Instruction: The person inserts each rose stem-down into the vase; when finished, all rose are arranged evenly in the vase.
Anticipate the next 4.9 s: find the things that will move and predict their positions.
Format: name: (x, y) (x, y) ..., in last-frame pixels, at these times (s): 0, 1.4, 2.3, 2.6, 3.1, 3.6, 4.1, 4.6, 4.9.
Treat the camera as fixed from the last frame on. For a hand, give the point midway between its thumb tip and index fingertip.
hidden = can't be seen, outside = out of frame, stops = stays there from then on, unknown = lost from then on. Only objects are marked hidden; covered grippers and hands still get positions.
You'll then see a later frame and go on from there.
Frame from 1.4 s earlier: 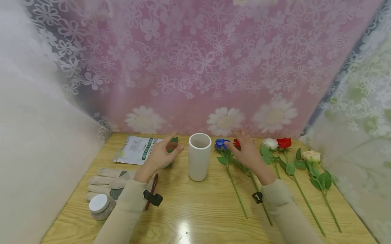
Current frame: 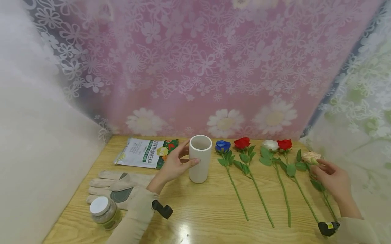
peach rose: (312, 158) (314, 160) (319, 136) (312, 124) (303, 108) (295, 98) (280, 85) (260, 82) (239, 86)
right hand: (315, 162) (325, 185) (324, 165) (311, 152) (294, 137) (276, 123) (256, 111) (238, 114) (224, 122)

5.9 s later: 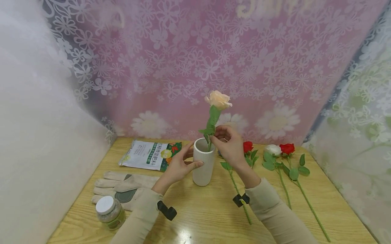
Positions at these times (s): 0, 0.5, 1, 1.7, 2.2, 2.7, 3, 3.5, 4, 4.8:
peach rose: (218, 100) (213, 104) (211, 117) stops
right hand: (217, 134) (217, 135) (242, 133) (281, 149) (304, 164) (302, 177) (304, 178) (305, 179) (303, 182) (306, 176)

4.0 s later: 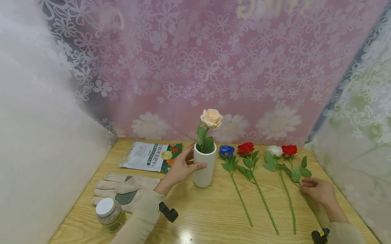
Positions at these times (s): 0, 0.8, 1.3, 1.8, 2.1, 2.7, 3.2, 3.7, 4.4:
red rose: (290, 150) (295, 147) (300, 119) (308, 106) (311, 102) (311, 91) (301, 82) (272, 81) (240, 87)
right hand: (305, 183) (307, 177) (296, 162) (287, 143) (281, 135) (268, 119) (255, 118) (236, 128) (220, 136)

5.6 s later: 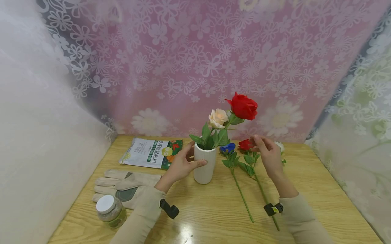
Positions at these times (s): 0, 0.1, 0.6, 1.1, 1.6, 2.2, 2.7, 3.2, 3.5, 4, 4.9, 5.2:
white rose: (279, 146) (279, 146) (279, 146) (279, 146) (279, 146) (279, 148) (287, 147) (298, 127) (300, 118) (308, 106) (341, 103) (344, 101)
right hand: (255, 138) (261, 139) (281, 151) (288, 163) (290, 170) (288, 174) (292, 171) (288, 157) (288, 151) (285, 141) (289, 124) (285, 120)

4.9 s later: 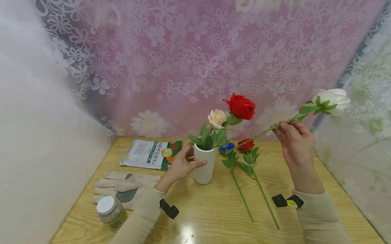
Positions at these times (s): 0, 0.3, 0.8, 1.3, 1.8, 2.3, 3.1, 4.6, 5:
white rose: (332, 101) (336, 99) (310, 94) (282, 106) (257, 100) (249, 104) (253, 107) (241, 116) (241, 118)
right hand: (287, 123) (283, 120) (258, 120) (236, 129) (227, 134) (222, 138) (223, 140) (224, 141) (238, 145)

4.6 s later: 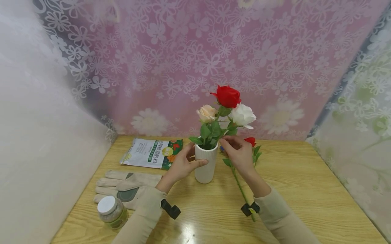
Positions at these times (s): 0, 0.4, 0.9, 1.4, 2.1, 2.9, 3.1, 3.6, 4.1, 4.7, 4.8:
red rose: (250, 142) (250, 142) (250, 142) (250, 142) (250, 142) (253, 144) (253, 144) (255, 146) (263, 126) (285, 102) (292, 99)
right hand: (225, 140) (240, 144) (259, 152) (266, 164) (263, 172) (259, 173) (258, 175) (262, 175) (263, 161) (263, 144) (264, 139)

